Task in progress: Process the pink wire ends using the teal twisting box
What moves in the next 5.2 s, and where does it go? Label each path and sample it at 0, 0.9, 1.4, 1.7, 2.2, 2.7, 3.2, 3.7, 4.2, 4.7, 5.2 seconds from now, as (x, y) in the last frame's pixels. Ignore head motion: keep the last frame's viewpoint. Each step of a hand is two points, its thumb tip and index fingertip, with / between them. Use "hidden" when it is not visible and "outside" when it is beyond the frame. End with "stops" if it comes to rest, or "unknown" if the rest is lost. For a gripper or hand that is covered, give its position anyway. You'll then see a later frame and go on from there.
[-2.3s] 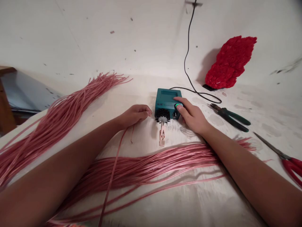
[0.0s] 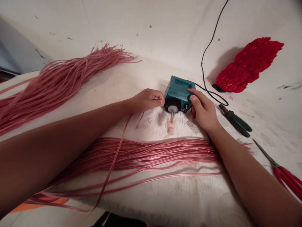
single pink wire strand: (120, 142) (121, 142) (121, 140) (122, 140) (123, 142) (124, 139) (128, 143) stops

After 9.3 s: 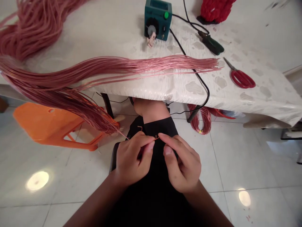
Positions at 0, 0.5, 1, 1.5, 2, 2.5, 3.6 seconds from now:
left hand: (150, 141)/(153, 141) (150, 141)/(154, 142) (157, 144)/(160, 149) (157, 146)/(169, 138) (159, 144)/(165, 141) (159, 143)/(163, 145) (156, 147)/(160, 155)
right hand: (167, 150)/(158, 134) (164, 152)/(153, 138) (164, 147)/(160, 144) (164, 143)/(167, 149) (167, 144)/(168, 149) (168, 145)/(168, 149) (162, 144)/(163, 159)

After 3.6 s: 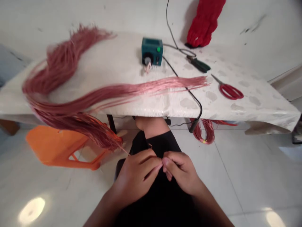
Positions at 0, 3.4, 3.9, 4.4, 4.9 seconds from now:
left hand: (158, 162)/(162, 170) (148, 151)/(152, 155) (151, 153)/(155, 158) (154, 155)/(157, 161) (154, 155)/(156, 161)
right hand: (163, 159)/(166, 174) (159, 146)/(161, 156) (158, 150)/(163, 158) (158, 150)/(164, 160) (160, 148)/(163, 159)

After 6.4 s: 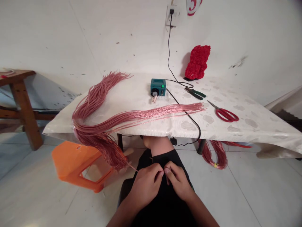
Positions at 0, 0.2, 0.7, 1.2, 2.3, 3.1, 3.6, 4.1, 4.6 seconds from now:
single pink wire strand: (134, 168) (134, 168) (134, 168) (134, 168) (137, 168) (139, 167) stops
right hand: (165, 167)/(166, 176) (165, 168)/(167, 176) (165, 168)/(167, 175) (166, 167)/(167, 173) (167, 171)/(168, 173) (168, 169)/(168, 174) (168, 167)/(168, 169) (167, 167)/(168, 173) (166, 167)/(170, 176)

